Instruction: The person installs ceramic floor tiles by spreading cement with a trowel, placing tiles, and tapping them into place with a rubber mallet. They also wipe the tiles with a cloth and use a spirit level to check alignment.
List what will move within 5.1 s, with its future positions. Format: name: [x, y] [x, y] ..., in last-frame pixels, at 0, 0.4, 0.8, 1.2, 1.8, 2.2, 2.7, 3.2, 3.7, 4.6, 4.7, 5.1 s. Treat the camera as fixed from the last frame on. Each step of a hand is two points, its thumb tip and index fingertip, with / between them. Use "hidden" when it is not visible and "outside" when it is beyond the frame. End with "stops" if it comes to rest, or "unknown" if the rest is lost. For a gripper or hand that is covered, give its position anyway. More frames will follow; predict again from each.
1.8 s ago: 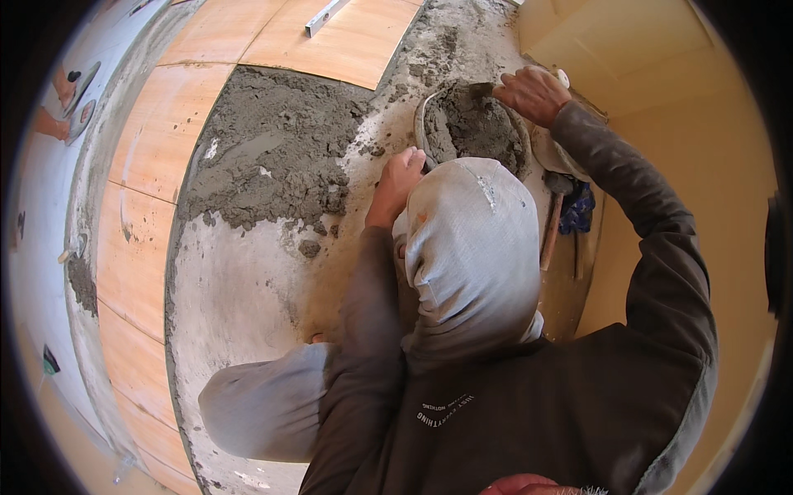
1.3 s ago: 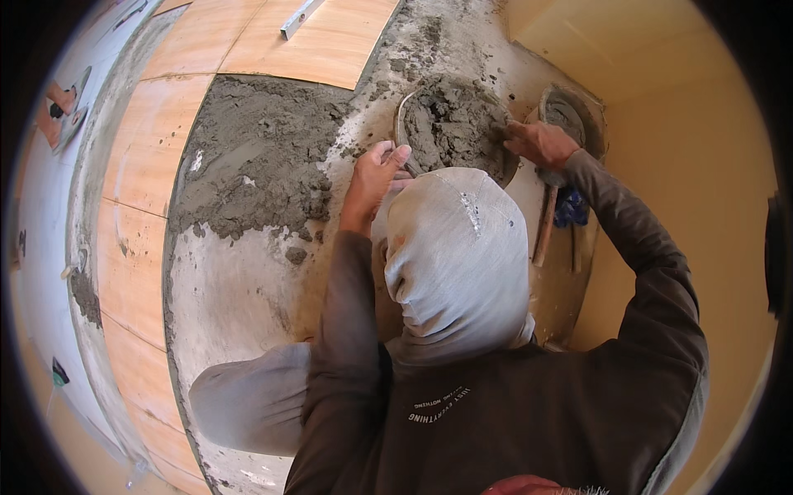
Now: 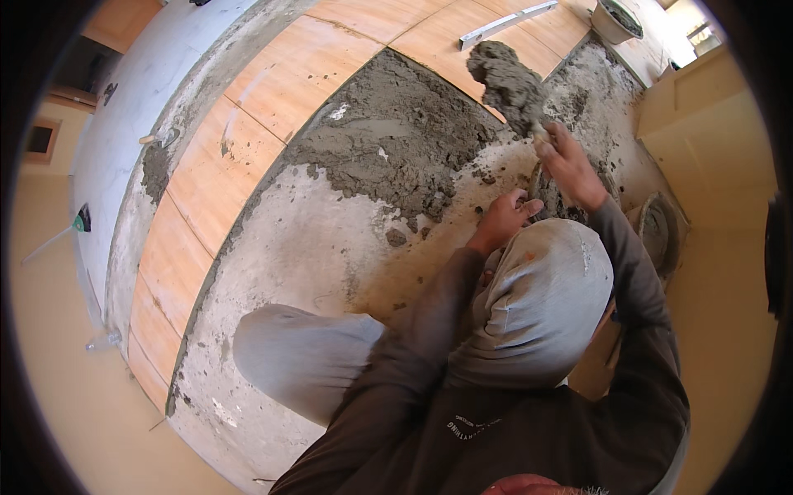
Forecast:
steel trowel with wooden handle: [520, 101] [530, 72] [625, 215] [594, 263] [600, 261] [598, 249] [597, 180] [427, 72] [647, 179] [592, 253] [585, 250] [517, 218]
pale plastic mortar bucket: [570, 192] [570, 192] [570, 192] [570, 192] [570, 192] [570, 192] [570, 192] [570, 192] [570, 192] [599, 216] [587, 210] [475, 196]
left hand: [539, 201]/[530, 202] [541, 199]/[527, 199] [547, 192]/[544, 198] [556, 218]/[531, 190] [574, 225]/[545, 197] [554, 205]/[529, 189] [542, 204]/[528, 188] [542, 203]/[537, 205] [545, 181]/[533, 177] [581, 187]/[570, 180] [564, 182]/[554, 179] [429, 174]/[433, 183]
right hand: [533, 142]/[536, 134] [561, 125]/[568, 110] [636, 243]/[641, 235] [595, 280]/[599, 260] [594, 262]/[589, 267] [598, 258]/[596, 265] [606, 207]/[599, 210] [440, 118]/[447, 98] [663, 203]/[663, 189] [592, 263]/[591, 251] [587, 262]/[586, 250] [530, 233]/[522, 230]

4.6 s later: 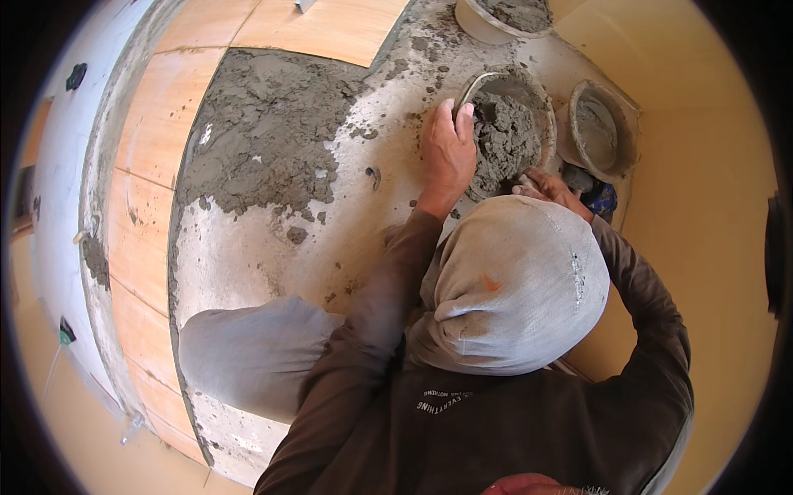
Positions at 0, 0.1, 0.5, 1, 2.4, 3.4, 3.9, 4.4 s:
steel trowel with wooden handle: [518, 176] [507, 175] [388, 178] [222, 115] [265, 55] [243, 259] [255, 310] [243, 239]
pale plastic mortar bucket: [503, 134] [483, 132] [315, 184] [220, 308] [209, 303] [194, 338] [202, 339] [219, 328]
left hand: [465, 108]/[454, 103] [439, 110]/[431, 111] [259, 183]/[273, 186] [202, 368]/[206, 356] [174, 349]/[184, 339] [178, 331]/[184, 322] [195, 361]/[203, 347] [210, 380]/[213, 363]
right hand: [519, 190]/[519, 172] [510, 190]/[512, 173] [404, 192]/[404, 187] [254, 113]/[243, 102] [312, 55]/[303, 52] [263, 260]/[244, 243] [265, 328]/[271, 316] [261, 230]/[267, 252]

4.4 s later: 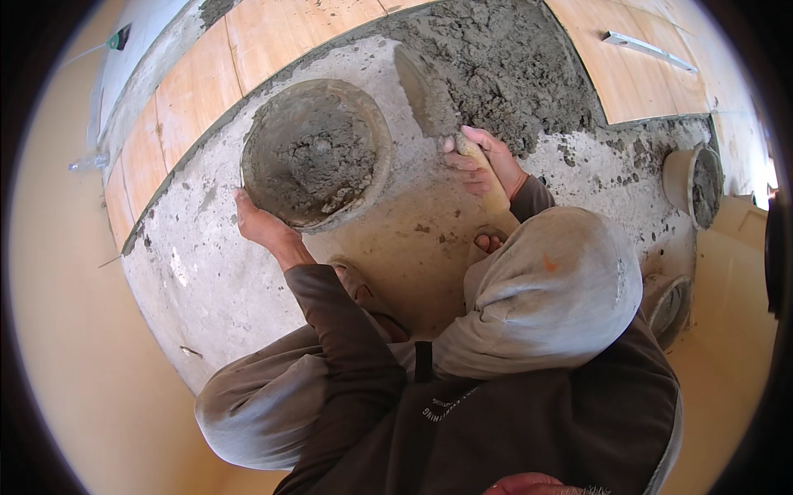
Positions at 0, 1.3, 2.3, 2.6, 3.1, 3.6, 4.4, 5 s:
steel trowel with wooden handle: [440, 118] [398, 171] [616, 81] [548, 143] [589, 125] [547, 134] [541, 105] [585, 144]
pale plastic mortar bucket: [316, 156] [294, 176] [284, 166] [223, 214] [235, 218] stops
left hand: [235, 191]/[252, 179] [286, 132]/[289, 126] [220, 212]/[222, 210] [206, 269]/[220, 265] [239, 130]/[259, 126] unknown
right hand: [464, 131]/[450, 150] [394, 195]/[398, 167] [617, 132]/[627, 120] [574, 179]/[584, 166] [597, 145]/[598, 152] [572, 147]/[569, 167] [559, 140]/[569, 139] [587, 152]/[582, 170]

